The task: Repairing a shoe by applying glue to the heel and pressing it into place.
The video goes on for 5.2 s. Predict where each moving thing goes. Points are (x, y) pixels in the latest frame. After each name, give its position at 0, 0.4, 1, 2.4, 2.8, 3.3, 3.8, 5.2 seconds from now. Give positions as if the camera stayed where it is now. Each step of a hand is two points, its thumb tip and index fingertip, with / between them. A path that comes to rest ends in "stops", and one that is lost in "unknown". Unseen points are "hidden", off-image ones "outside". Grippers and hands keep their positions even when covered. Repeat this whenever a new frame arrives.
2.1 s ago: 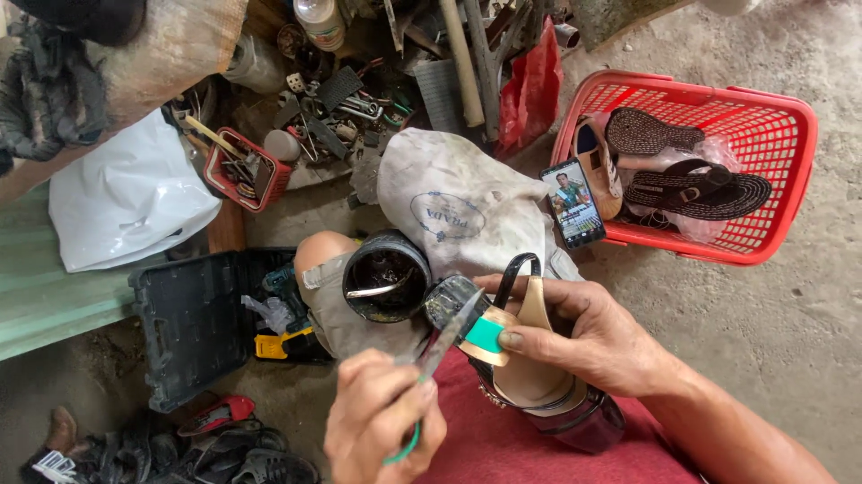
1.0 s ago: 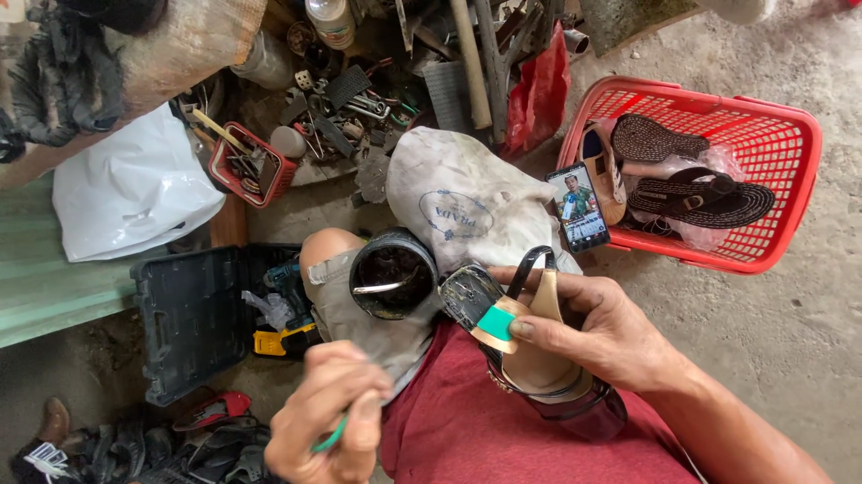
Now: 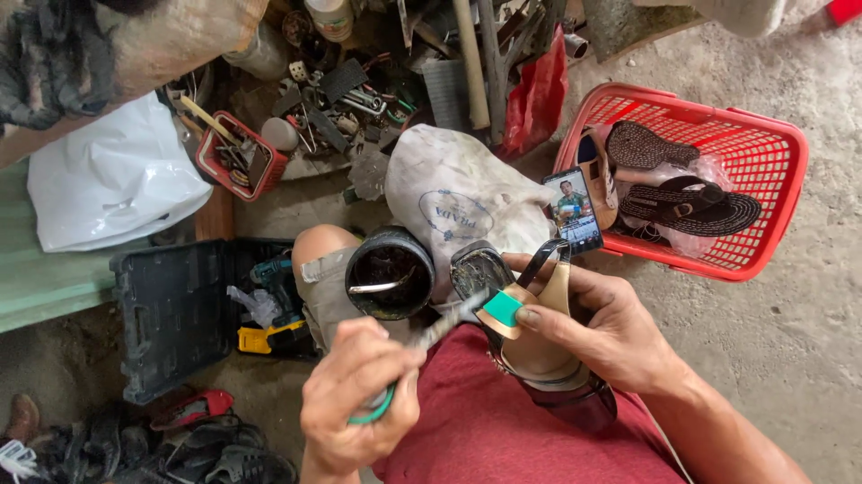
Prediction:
black heeled sandal with tan insole: (529, 336) (530, 332) (524, 319) (504, 290) (504, 294) (503, 288) stops
green-handled scissor blade: (415, 351) (408, 337) (448, 356) (307, 394) (419, 317) (431, 295) (432, 334) (447, 330)
left hand: (411, 365)/(414, 359) (406, 353)/(406, 344) (449, 376)/(451, 362) (274, 400)/(294, 398) (407, 327)/(415, 316) (417, 302)/(428, 295) (417, 335)/(428, 324) (444, 347)/(448, 336)
right hand: (526, 315)/(506, 260) (525, 308)/(508, 260) (525, 291)/(520, 251) (508, 271)/(504, 271) (513, 273)/(501, 269) (515, 271)/(504, 266) (523, 272)/(510, 271) (523, 274)/(512, 271)

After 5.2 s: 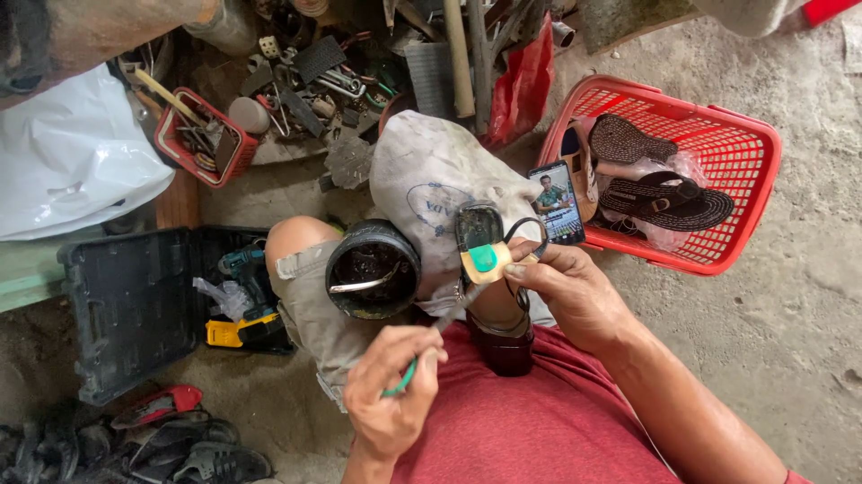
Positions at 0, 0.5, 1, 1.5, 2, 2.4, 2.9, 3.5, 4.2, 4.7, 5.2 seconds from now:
black heeled sandal with tan insole: (494, 285) (492, 285) (490, 284) (485, 285) (484, 280) (484, 281) (485, 279) (484, 279) (484, 273) (489, 265) (467, 260)
green-handled scissor blade: (434, 333) (438, 332) (451, 325) (442, 360) (414, 314) (405, 325) (406, 321) (412, 305) (451, 327) (380, 293) (324, 307)
left hand: (430, 352)/(434, 341) (437, 347)/(442, 341) (449, 346)/(454, 332) (442, 374)/(444, 365) (410, 328)/(417, 314) (393, 332)/(406, 322) (396, 332)/(408, 318) (403, 321)/(415, 308) (448, 344)/(450, 327) (373, 301)/(380, 284) (315, 324)/(314, 307)
right hand: (510, 272)/(499, 270) (510, 268)/(498, 262) (499, 274)/(485, 273) (497, 276)/(482, 272) (513, 278)/(511, 277) (513, 278)/(513, 281) (512, 274)/(511, 276) (506, 279)/(494, 278) (489, 280)/(475, 283) (505, 245)/(514, 272) (489, 254)/(478, 229)

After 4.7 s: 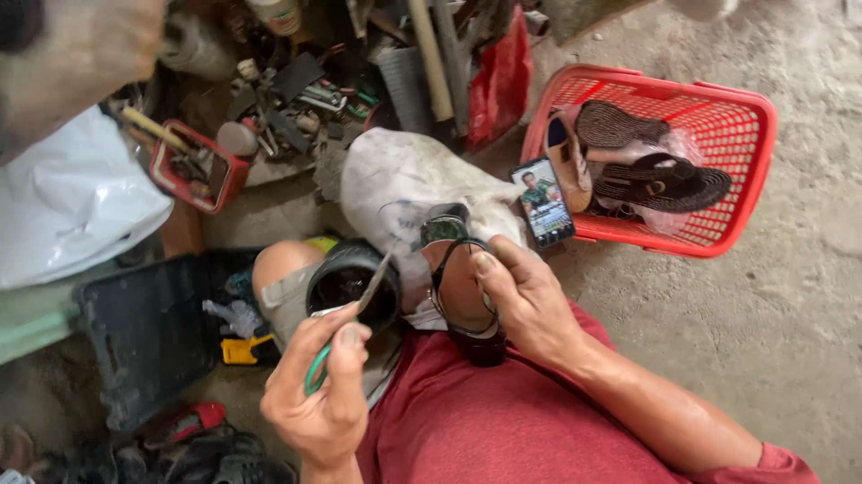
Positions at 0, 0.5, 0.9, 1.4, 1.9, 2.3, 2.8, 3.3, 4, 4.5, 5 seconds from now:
black heeled sandal with tan insole: (463, 280) (442, 276) (436, 271) (430, 276) (440, 278) (441, 281) stops
green-handled scissor blade: (350, 320) (301, 336) (283, 354) (316, 341) (355, 320) (379, 338) (402, 324) (421, 356) (406, 383) (343, 318) (281, 406)
left hand: (342, 330)/(349, 312) (293, 354)/(292, 336) (274, 372)/(272, 354) (304, 354)/(312, 337) (348, 331)/(358, 320) (372, 354)/(378, 342) (404, 349)/(404, 329) (421, 377)/(427, 356) (392, 395)/(397, 406) (349, 324)/(344, 313) (250, 418)/(271, 406)
right hand: (477, 258)/(490, 284) (464, 268)/(451, 244) (443, 306)/(446, 268) (458, 294)/(452, 294) (455, 285)/(446, 279) (453, 292)/(447, 284) (452, 299)/(448, 289) (456, 305)/(449, 294) (455, 303)/(450, 295) (454, 301)/(449, 293) (448, 302)/(443, 294)

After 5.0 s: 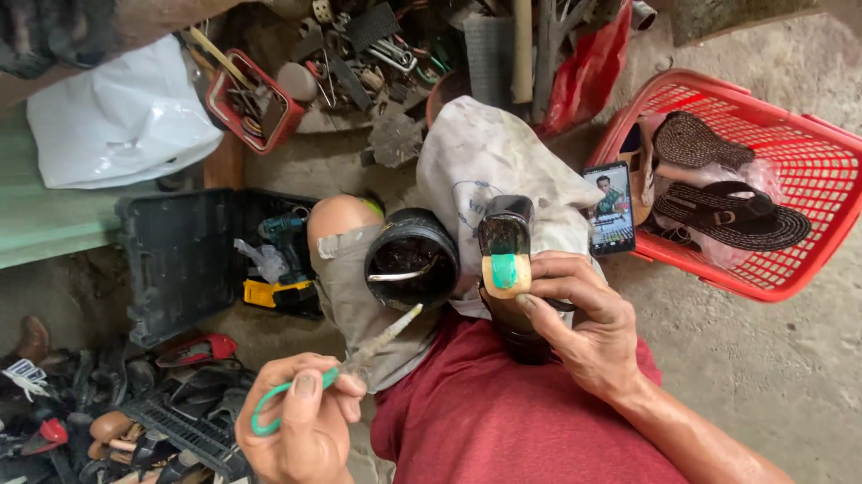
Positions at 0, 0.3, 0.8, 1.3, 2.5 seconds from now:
green-handled scissor blade: (339, 370) (461, 353) (501, 356) (513, 344) (465, 310)
left hand: (309, 376)/(328, 368) (459, 376)/(455, 360) (512, 368)/(516, 353) (523, 364)/(525, 352) (465, 326)/(473, 313)
right hand: (523, 298)/(519, 289) (523, 300)/(519, 288) (529, 299)/(525, 290) (526, 299)/(523, 292) (539, 289)/(530, 282)

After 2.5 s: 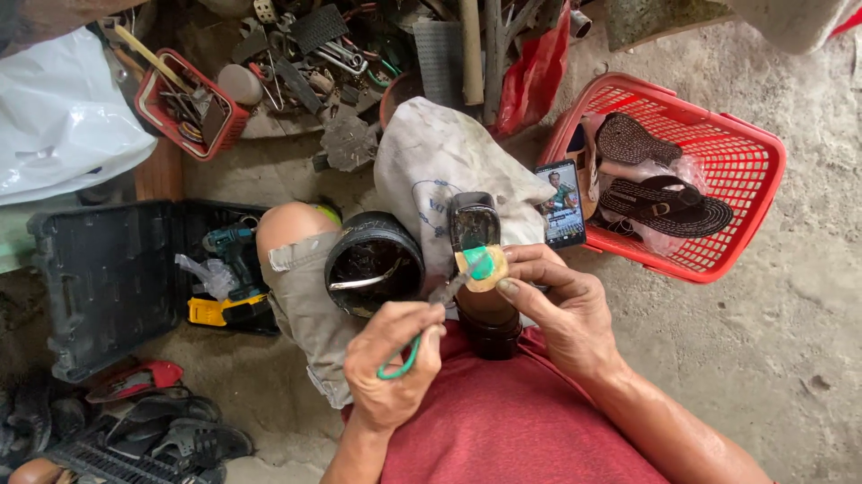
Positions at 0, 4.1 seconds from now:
black heeled sandal with tan insole: (482, 274) outside
green-handled scissor blade: (431, 312) (200, 341)
left hand: (432, 327)/(439, 314) (181, 360)/(221, 365)

